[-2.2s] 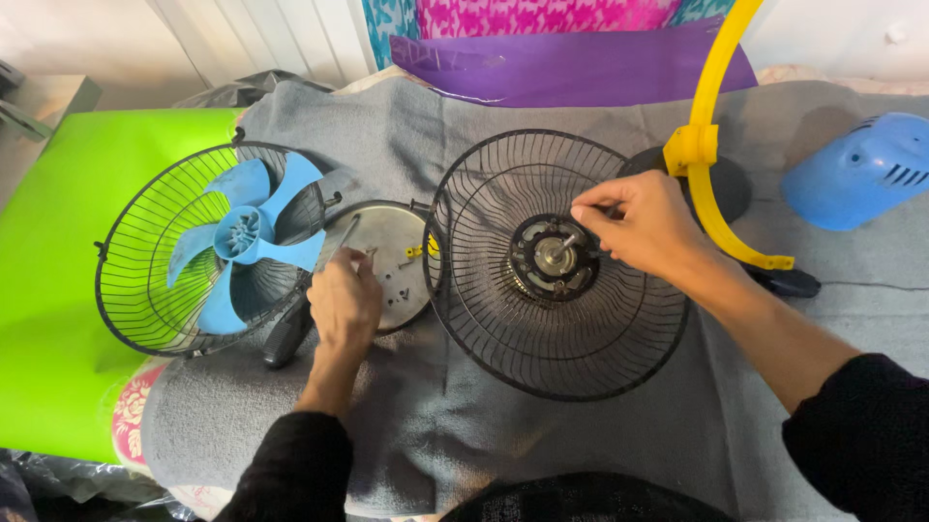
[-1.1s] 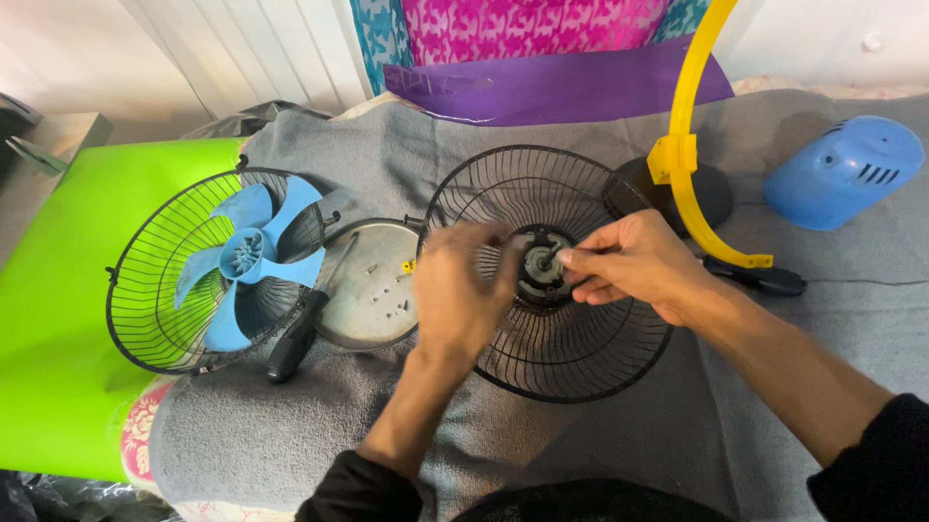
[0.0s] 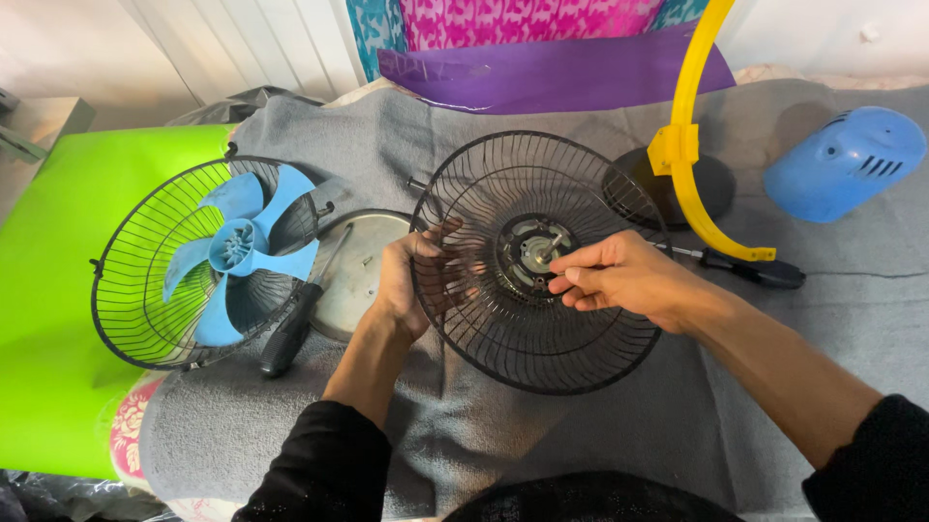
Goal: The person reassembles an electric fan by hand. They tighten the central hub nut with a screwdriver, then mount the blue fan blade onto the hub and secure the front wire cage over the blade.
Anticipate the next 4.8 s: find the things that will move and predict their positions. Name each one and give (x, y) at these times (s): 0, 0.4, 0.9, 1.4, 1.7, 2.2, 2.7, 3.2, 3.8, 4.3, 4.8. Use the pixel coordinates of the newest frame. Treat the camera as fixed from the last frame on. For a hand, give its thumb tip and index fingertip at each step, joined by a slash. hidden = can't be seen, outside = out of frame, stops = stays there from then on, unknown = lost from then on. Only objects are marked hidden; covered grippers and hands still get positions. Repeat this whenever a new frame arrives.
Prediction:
small metal screw: (553, 270) (557, 273) (558, 277) (553, 278) (548, 281) (546, 285) (548, 280) (557, 280) (557, 283) (554, 286) (544, 291)
left hand: (434, 246)/(463, 224) (436, 262)/(464, 232) (439, 267)/(464, 235) (436, 270)/(463, 236) (435, 272)/(463, 235) (431, 280)/(458, 241) (402, 259)/(457, 252) (527, 327)/(485, 240) (534, 334)/(513, 259) (503, 298)/(503, 262) (402, 238)/(403, 226)
right hand: (569, 275)/(550, 269) (569, 277)/(555, 271) (570, 274)/(561, 277) (559, 276)/(556, 282) (553, 278)/(548, 283) (551, 289)/(546, 289) (551, 277)/(549, 284) (565, 282)/(562, 282) (562, 287)/(560, 286) (557, 283)/(557, 284) (549, 289)/(550, 283)

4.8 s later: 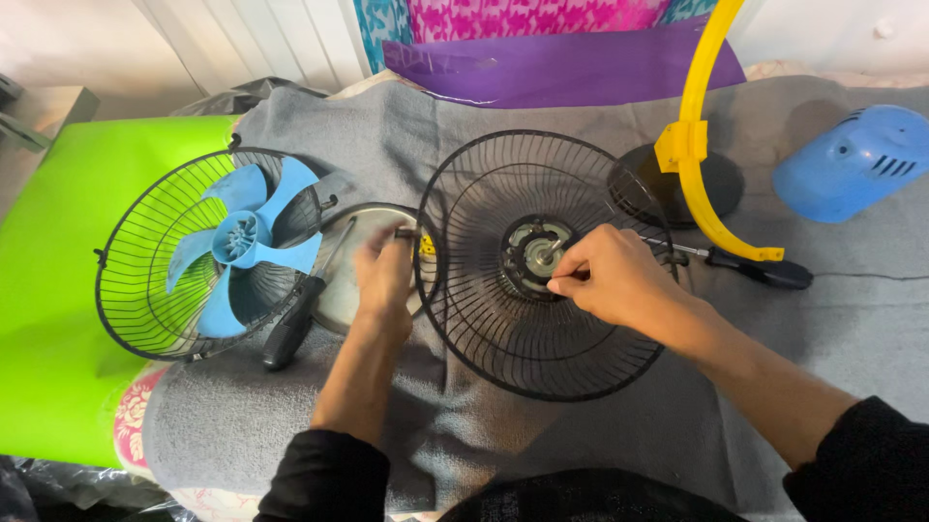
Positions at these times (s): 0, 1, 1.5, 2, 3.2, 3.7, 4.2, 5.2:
black-handled screwdriver: (737, 262) (737, 262) (737, 262) (722, 252) (728, 254) (708, 241) (651, 155) (641, 184)
left hand: (406, 232)/(407, 219) (554, 274)/(544, 263) (559, 281)/(552, 269) (565, 276)/(559, 265) (569, 257)/(575, 238) (546, 245)/(577, 222) (575, 251)/(571, 232) (564, 282)/(560, 268)
right hand: (554, 286)/(555, 279) (551, 263)/(573, 276) (586, 258)/(599, 269) (698, 243)/(683, 215) (654, 214)/(629, 220) (640, 211)/(592, 206) (602, 210)/(584, 188) (594, 227)/(590, 213)

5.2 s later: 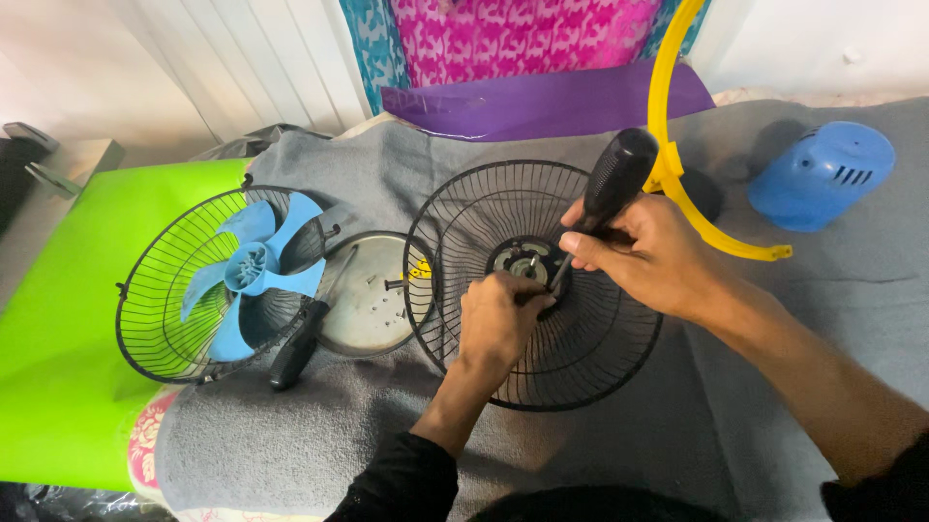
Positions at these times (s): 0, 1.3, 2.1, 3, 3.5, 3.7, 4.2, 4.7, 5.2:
black-handled screwdriver: (602, 203) (580, 219) (566, 215) (570, 219) (570, 215) (561, 215) (590, 221) (583, 211) (567, 221)
left hand: (549, 298)/(545, 286) (561, 286)/(560, 274) (555, 283)/(558, 276) (554, 280)/(552, 280) (559, 296)/(556, 285) (553, 278)/(554, 278) (563, 287)/(568, 281) (564, 282)/(553, 282) (547, 287)/(548, 286)
right hand: (568, 244)/(565, 232) (555, 276)/(538, 248) (553, 276)/(545, 245) (536, 277)/(550, 252) (564, 274)/(539, 248) (546, 270)/(540, 246) (559, 273)/(537, 219) (540, 261)/(557, 239) (550, 274)/(541, 248)

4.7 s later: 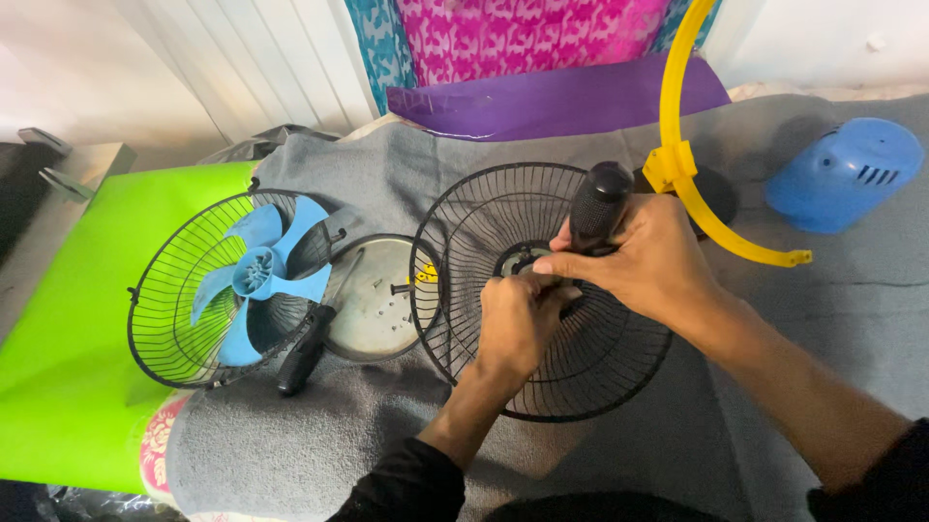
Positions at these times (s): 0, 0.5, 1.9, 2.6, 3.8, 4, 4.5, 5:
black wire fan guard with motor hub: (541, 291) (546, 290) (542, 290) (547, 289) (560, 283) (555, 289) stops
black-handled screwdriver: (592, 218) (576, 228) (573, 224) (565, 226) (582, 228) (571, 241) (556, 226) (570, 239)
left hand: (574, 287)/(562, 287) (557, 292)/(558, 291) (568, 292)/(564, 291) (560, 296)/(556, 284) (569, 303)/(572, 302) (561, 309)/(568, 301) (553, 289)/(554, 291) (567, 307)/(564, 305)
right hand: (548, 267)/(566, 244) (559, 280)/(549, 253) (553, 287)/(527, 245) (542, 285)/(548, 261) (553, 290)/(511, 243) (560, 292)/(531, 279) (535, 277)/(539, 244) (555, 298)/(531, 276)

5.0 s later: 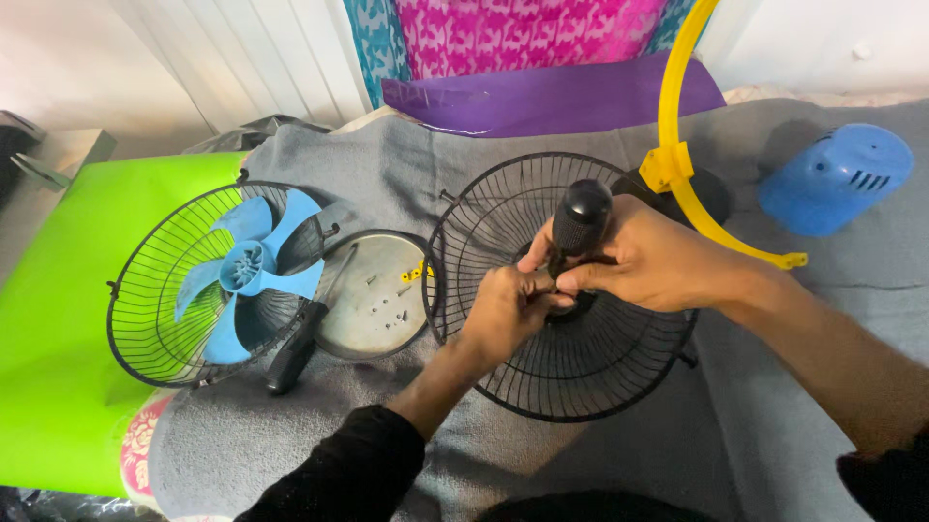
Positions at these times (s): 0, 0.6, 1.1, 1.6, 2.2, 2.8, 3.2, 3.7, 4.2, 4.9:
black-handled screwdriver: (575, 231) (583, 232) (588, 223) (684, 129) (640, 170) (625, 178) (612, 172) (603, 176) (608, 178) (584, 186)
left hand: (567, 300)/(564, 297) (556, 301)/(557, 289) (561, 294)/(558, 284) (545, 282)/(526, 242) (557, 276)/(553, 267) (557, 292)/(553, 266) (435, 237)/(429, 183) (497, 247)/(485, 211) (540, 271)/(530, 221) (553, 265)/(543, 233)
right hand: (559, 291)/(534, 269) (547, 290)/(548, 262) (553, 284)/(552, 264) (622, 168)/(626, 145) (594, 202)/(595, 180) (577, 221)/(575, 200) (571, 217)/(570, 198) (563, 221)/(566, 202) (557, 218)/(559, 200) (541, 235)/(545, 213)

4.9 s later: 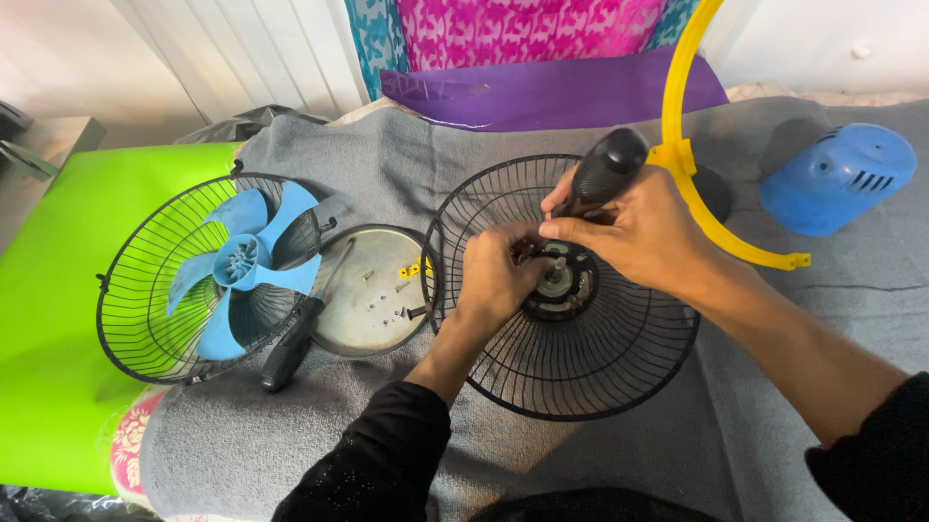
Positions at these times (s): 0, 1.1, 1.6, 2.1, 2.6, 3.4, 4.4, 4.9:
black-handled screwdriver: (591, 184) (566, 186) (562, 179) (550, 171) (532, 180) (539, 184) (542, 197) (524, 168)
left hand: (555, 264)/(546, 231) (551, 240)/(549, 242) (538, 236)/(541, 235) (539, 237)/(534, 240) (538, 245)/(535, 246) (534, 258)/(531, 256) (527, 252)/(529, 244) (532, 268)/(523, 256)
right hand: (547, 233)/(551, 210) (555, 229)/(531, 200) (536, 228)/(549, 202) (527, 223)/(531, 199) (532, 237)/(500, 193) (529, 257)/(500, 208) (520, 248)/(497, 203) (507, 231)/(516, 205)

